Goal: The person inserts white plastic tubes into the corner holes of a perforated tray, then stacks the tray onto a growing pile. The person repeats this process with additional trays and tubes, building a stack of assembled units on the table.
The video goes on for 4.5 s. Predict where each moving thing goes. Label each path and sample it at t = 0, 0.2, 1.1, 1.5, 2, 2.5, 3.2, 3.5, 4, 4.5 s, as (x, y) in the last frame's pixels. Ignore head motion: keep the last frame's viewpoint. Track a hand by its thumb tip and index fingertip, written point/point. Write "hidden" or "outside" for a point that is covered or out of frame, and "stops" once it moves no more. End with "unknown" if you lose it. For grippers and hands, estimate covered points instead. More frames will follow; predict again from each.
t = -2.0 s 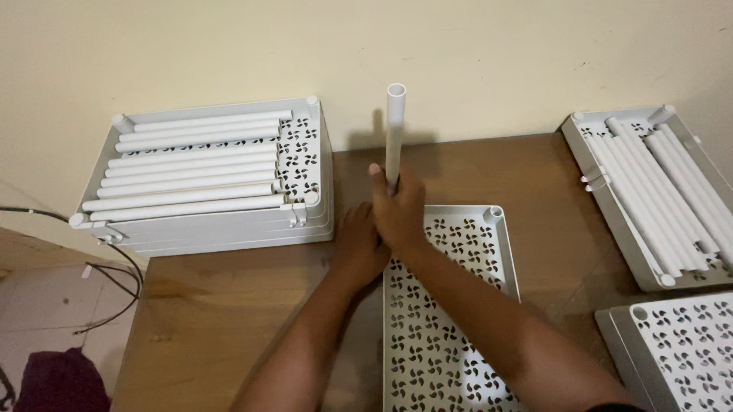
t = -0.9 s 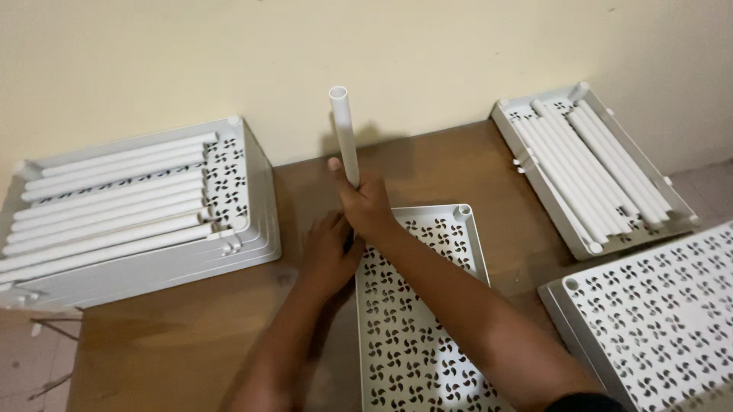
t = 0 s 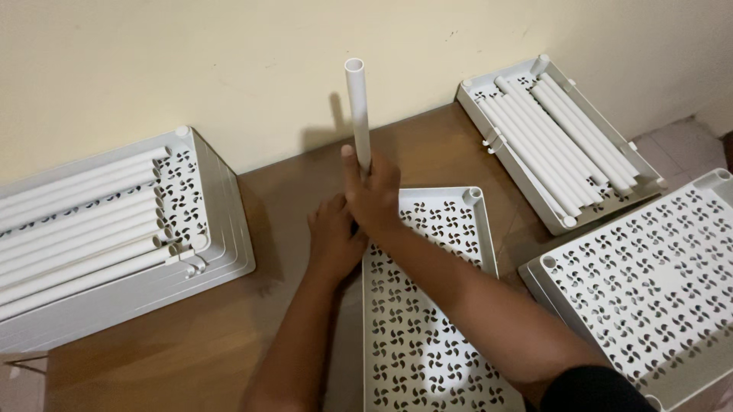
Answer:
right hand: (346, 153)/(361, 184) (345, 150)/(356, 182) (336, 157)/(363, 183) (336, 149)/(350, 177) (335, 142)/(347, 176) (334, 148)/(349, 179) (344, 143)/(352, 175) (339, 145)/(348, 180) (328, 153)/(347, 172) (333, 148)/(350, 171)

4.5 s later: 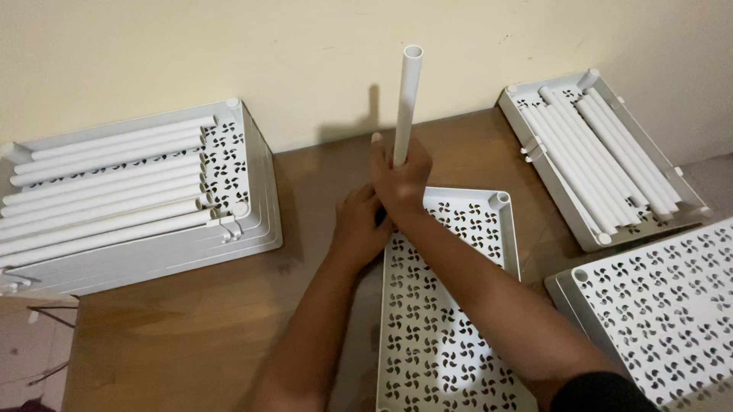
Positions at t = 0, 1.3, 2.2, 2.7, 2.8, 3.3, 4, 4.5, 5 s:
white plastic tube: (403, 134) (403, 130) (416, 108) (497, 72) (510, 66) (573, 88) (576, 140) (651, 132) (651, 132)
white perforated tray: (454, 301) (453, 302) (452, 301) (453, 303) (452, 305) (448, 303) (453, 292) (467, 311) (652, 275)
left hand: (395, 211)/(394, 192) (392, 216)/(389, 191) (392, 213)/(389, 187) (393, 215)/(391, 190) (392, 215)/(389, 192) (391, 210)/(387, 189) (391, 193)/(388, 178) (407, 202)/(400, 169) (522, 293)/(522, 245)
right hand: (378, 139)/(391, 163) (377, 140)/(385, 163) (384, 120)/(390, 152) (476, 70)/(470, 119) (499, 69)/(492, 96) (592, 123)/(588, 128) (564, 161)/(572, 158) (540, 191)/(532, 181) outside

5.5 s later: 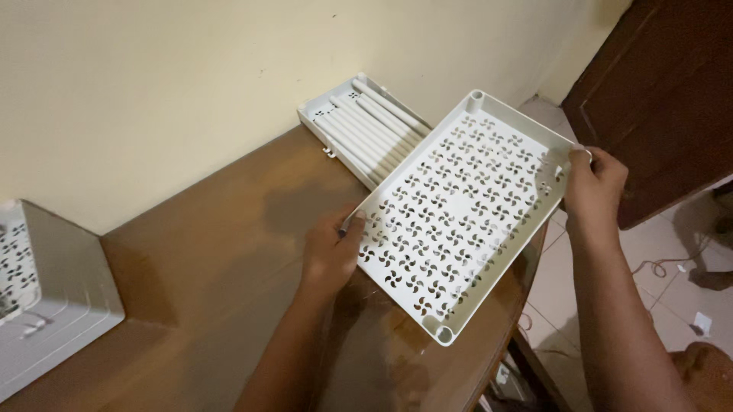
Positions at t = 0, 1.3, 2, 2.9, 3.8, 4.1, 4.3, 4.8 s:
white perforated tray: (458, 208) (469, 222) (467, 221) (439, 239) (295, 318) (257, 316) (233, 321) (208, 274)
stack of white perforated trays: hidden hidden (421, 324) hidden (330, 395) (291, 387) (268, 393) (234, 344)
left hand: (361, 218)/(367, 214) (376, 215)/(376, 210) (371, 209)/(370, 224) (326, 226)/(346, 233) (118, 333)/(164, 307) (110, 393)/(157, 369) outside/(147, 404) outside/(125, 367)
right hand: (578, 150)/(567, 155) (580, 177)/(566, 179) (577, 183)/(562, 188) (553, 196)/(537, 206) (416, 268)/(415, 280) (373, 249)/(373, 249) (351, 235)/(352, 233) (326, 200)/(329, 207)

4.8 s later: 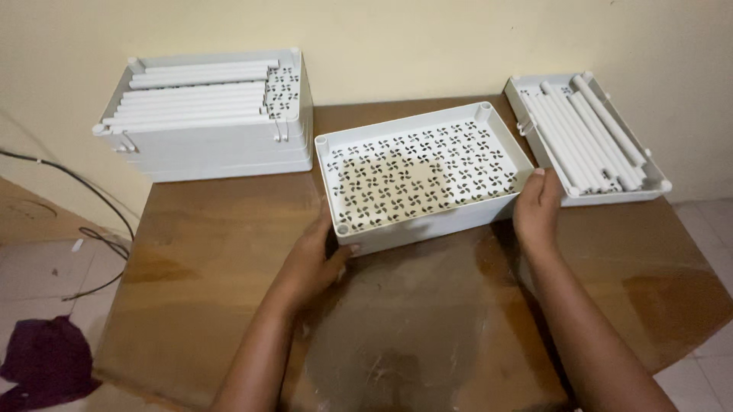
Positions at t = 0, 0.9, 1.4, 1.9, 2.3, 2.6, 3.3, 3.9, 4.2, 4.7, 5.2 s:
white perforated tray: (420, 174) (405, 100) (400, 92) (414, 58) (413, 67) (408, 83) (403, 95) stops
stack of white perforated trays: (431, 231) (404, 144) (402, 127) (397, 90) (397, 90) (397, 90) (404, 116) (405, 121) (406, 122) (407, 127) (407, 130)
left hand: (354, 248)/(347, 203) (341, 145)/(318, 123) (344, 139)/(313, 110) (332, 94)/(302, 65) (332, 101)/(312, 88) (341, 129)/(320, 107) (339, 145)/(314, 110) (340, 145)/(318, 112) (340, 144)/(319, 111) (345, 148)/(317, 121) (346, 150)/(318, 120)
right hand: (537, 169)/(528, 177) (509, 109)/(492, 119) (495, 99)/(486, 102) (545, 52)/(528, 50) (544, 66)/(531, 71) (513, 101)/(503, 90) (500, 112)/(492, 99) (508, 108)/(497, 98) (514, 104)/(496, 93) (495, 104)/(494, 93) (494, 107)/(496, 92)

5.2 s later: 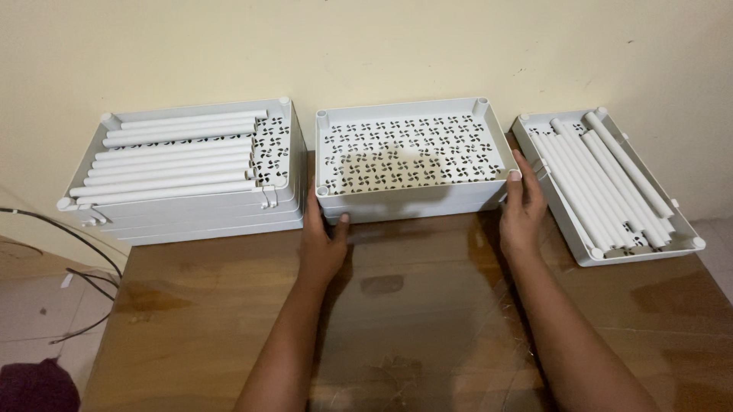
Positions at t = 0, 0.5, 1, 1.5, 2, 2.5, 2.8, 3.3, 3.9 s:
white plastic tube: (629, 164) (629, 164) (629, 164) (629, 164) (629, 164) (629, 164) (629, 164) (629, 164) (640, 142)
white perforated tray: (411, 153) (413, 153) (409, 151) (406, 152) (391, 150) (386, 154) stops
stack of white perforated trays: (417, 209) (417, 211) (415, 208) (413, 209) (399, 208) (388, 213) stops
white tray holding tubes: (602, 185) (602, 185) (602, 185) (602, 185) (602, 185) (602, 185) (624, 187) (626, 186) (637, 172)
left hand: (346, 215)/(313, 183) (345, 214)/(314, 183) (350, 220)/(312, 192) (365, 234)/(348, 218) (368, 236)/(350, 213) (389, 260)/(387, 238) (404, 274)/(408, 247) stops
right hand: (514, 170)/(514, 150) (516, 173)/(516, 155) (516, 169)/(512, 152) (510, 175)/(502, 169) (494, 179)/(492, 174) (499, 175)/(492, 172) (534, 181)/(546, 176) (560, 204)/(564, 195) (570, 196)/(572, 181)

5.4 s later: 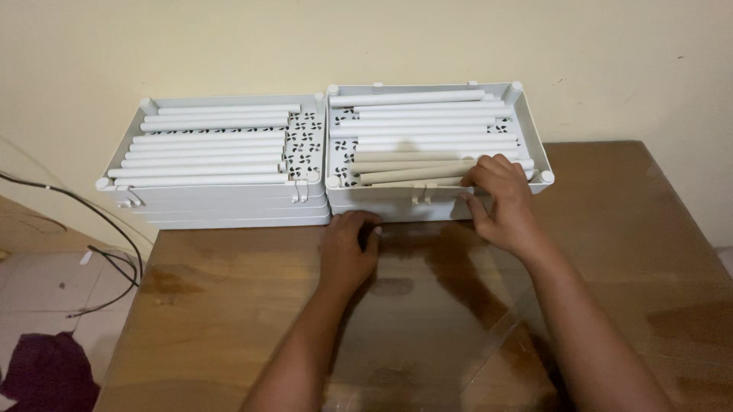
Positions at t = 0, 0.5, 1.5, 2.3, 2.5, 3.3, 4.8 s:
white plastic tube: (408, 97) (400, 106) (412, 98) (440, 90) (510, 42) (524, 74) (430, 118)
white perforated tray: (407, 209) (407, 209) (410, 202) (423, 185) (432, 172) (431, 184) (443, 231)
stack of white perforated trays: (410, 219) (410, 219) (418, 212) (435, 223) (439, 230) (445, 238) (440, 240)
white tray holding tubes: (432, 140) (425, 142) (437, 136) (465, 129) (527, 92) (522, 114) (437, 161)
left hand: (377, 230)/(376, 221) (387, 239)/(385, 228) (396, 227)/(378, 187) (393, 222)/(390, 202) (397, 221)/(390, 207) (411, 238)/(413, 217) (416, 239)/(423, 200)
right hand: (466, 199)/(467, 189) (458, 196)/(457, 185) (470, 189)/(474, 187) (504, 176)/(510, 172) (569, 156)/(579, 158) (550, 171)/(553, 171) (451, 227)/(467, 204)

